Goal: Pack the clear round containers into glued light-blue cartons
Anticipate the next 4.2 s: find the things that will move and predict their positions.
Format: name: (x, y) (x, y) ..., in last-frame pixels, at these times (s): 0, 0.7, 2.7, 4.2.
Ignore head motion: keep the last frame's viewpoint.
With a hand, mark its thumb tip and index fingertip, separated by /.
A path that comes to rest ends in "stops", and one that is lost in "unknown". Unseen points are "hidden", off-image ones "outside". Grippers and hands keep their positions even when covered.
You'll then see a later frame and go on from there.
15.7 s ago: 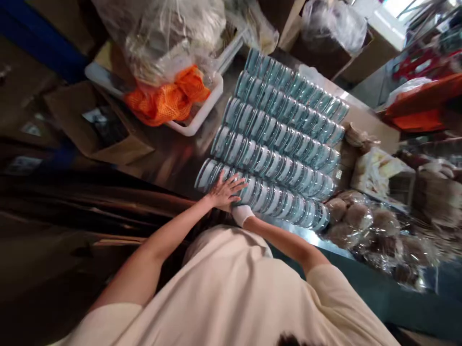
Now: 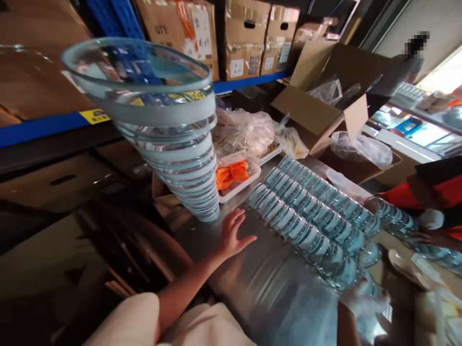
long stack of clear round containers: (177, 154) (204, 153) (245, 264) (244, 262)
left hand: (252, 229)/(238, 204) (211, 206)/(179, 184) outside/(320, 344) (290, 343)/(304, 325)
right hand: (352, 269)/(374, 269) (175, 127)/(194, 56) outside outside

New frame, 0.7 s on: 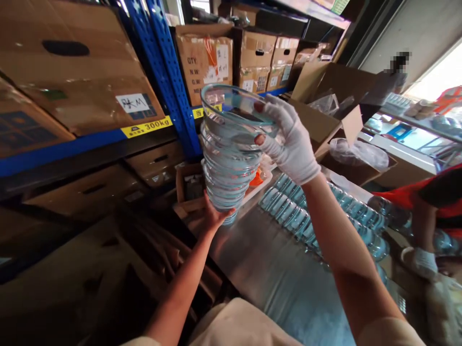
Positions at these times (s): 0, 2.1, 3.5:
long stack of clear round containers: (230, 163) (265, 265) (263, 264)
left hand: (235, 210)/(206, 191) outside/(343, 338) (315, 337)/(326, 320)
right hand: (267, 149)/(264, 103) outside outside

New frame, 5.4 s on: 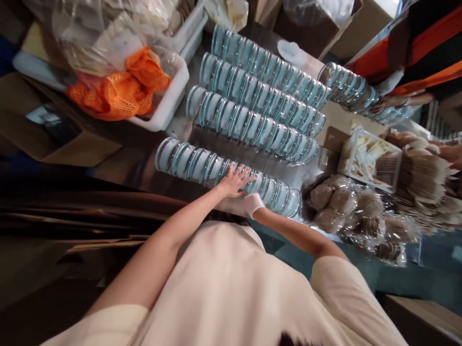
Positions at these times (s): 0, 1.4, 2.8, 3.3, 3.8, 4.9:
left hand: (245, 194)/(255, 178) (236, 187)/(244, 174) (216, 173)/(222, 163) (212, 172)/(219, 165) (211, 172)/(219, 163) (199, 170)/(207, 159)
right hand: (239, 207)/(241, 201) (227, 206)/(232, 203) (222, 182)/(226, 182) (221, 160)/(225, 157) (202, 201)/(207, 197) unknown

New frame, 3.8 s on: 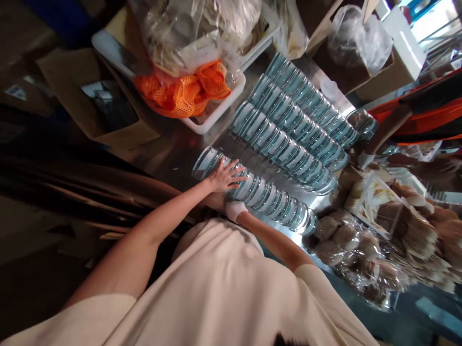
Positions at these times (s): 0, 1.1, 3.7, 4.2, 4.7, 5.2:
left hand: (237, 184)/(246, 177) (228, 180)/(237, 171) (206, 151)/(209, 146) stops

